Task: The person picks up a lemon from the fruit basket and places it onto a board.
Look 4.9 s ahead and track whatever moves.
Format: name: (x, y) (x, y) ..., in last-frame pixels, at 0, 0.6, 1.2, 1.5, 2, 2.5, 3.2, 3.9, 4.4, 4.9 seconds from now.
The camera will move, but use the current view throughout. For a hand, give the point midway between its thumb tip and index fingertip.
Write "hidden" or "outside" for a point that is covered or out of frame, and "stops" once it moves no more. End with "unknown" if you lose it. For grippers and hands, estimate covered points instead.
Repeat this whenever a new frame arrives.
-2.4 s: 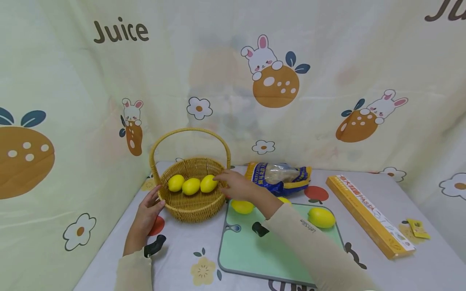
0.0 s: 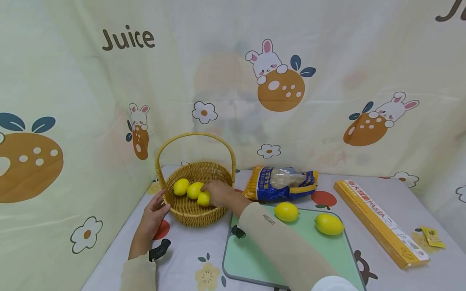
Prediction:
yellow lemon: (205, 198) (205, 200) (205, 199) (204, 198) (205, 195) (214, 194) (229, 205) (239, 230) (243, 246) (243, 253)
right hand: (215, 193) (214, 196) (213, 195) (213, 195) (213, 194) (220, 194) (234, 204) (244, 229) (248, 243) (249, 249)

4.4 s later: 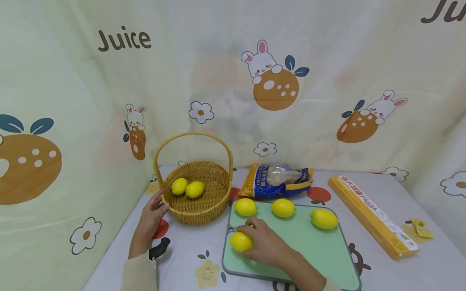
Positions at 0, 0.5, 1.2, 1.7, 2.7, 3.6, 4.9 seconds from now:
right hand: (246, 239) (247, 245) (245, 245) (244, 240) (221, 214) (205, 198) (199, 192)

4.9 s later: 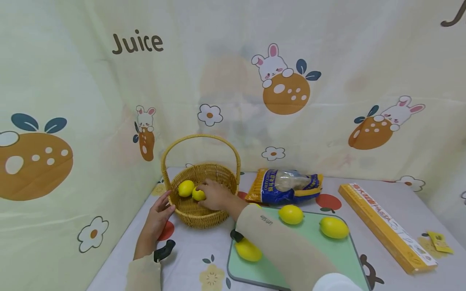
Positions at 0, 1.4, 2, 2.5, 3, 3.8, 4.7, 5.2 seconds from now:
yellow lemon: (199, 193) (200, 200) (200, 200) (203, 198) (205, 199) (214, 196) (225, 194) (239, 195)
right hand: (206, 195) (206, 196) (207, 195) (209, 195) (210, 197) (219, 194) (231, 193) (242, 194)

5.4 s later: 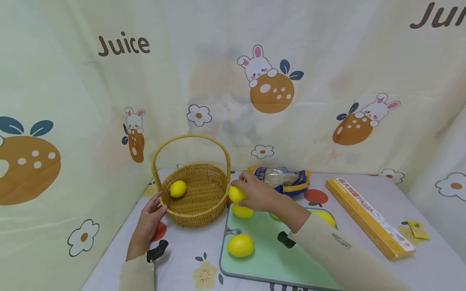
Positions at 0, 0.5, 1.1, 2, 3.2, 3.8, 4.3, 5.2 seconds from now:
yellow lemon: (237, 193) (246, 196) (257, 206) (277, 227) (283, 247) (282, 249) stops
right hand: (241, 193) (249, 196) (259, 206) (278, 226) (284, 245) (282, 248) (281, 247) (278, 243)

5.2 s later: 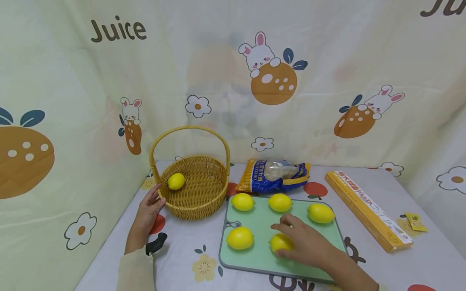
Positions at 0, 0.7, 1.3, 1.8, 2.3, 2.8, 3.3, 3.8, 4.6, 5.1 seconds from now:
right hand: (278, 237) (260, 214) (242, 198) (227, 194) (214, 192) (208, 184) (200, 182) (192, 186) (186, 187) (190, 186)

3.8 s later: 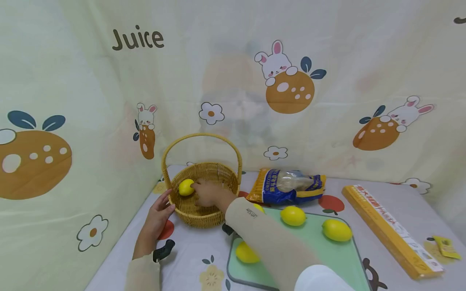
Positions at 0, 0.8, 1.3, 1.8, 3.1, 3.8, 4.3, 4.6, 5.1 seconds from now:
yellow lemon: (187, 188) (186, 189) (190, 189) (194, 196) (204, 193) (207, 196) (211, 193) (215, 195) (221, 197)
right hand: (202, 192) (196, 193) (200, 192) (202, 191) (212, 192) (215, 193) (219, 192) (222, 194) (228, 195)

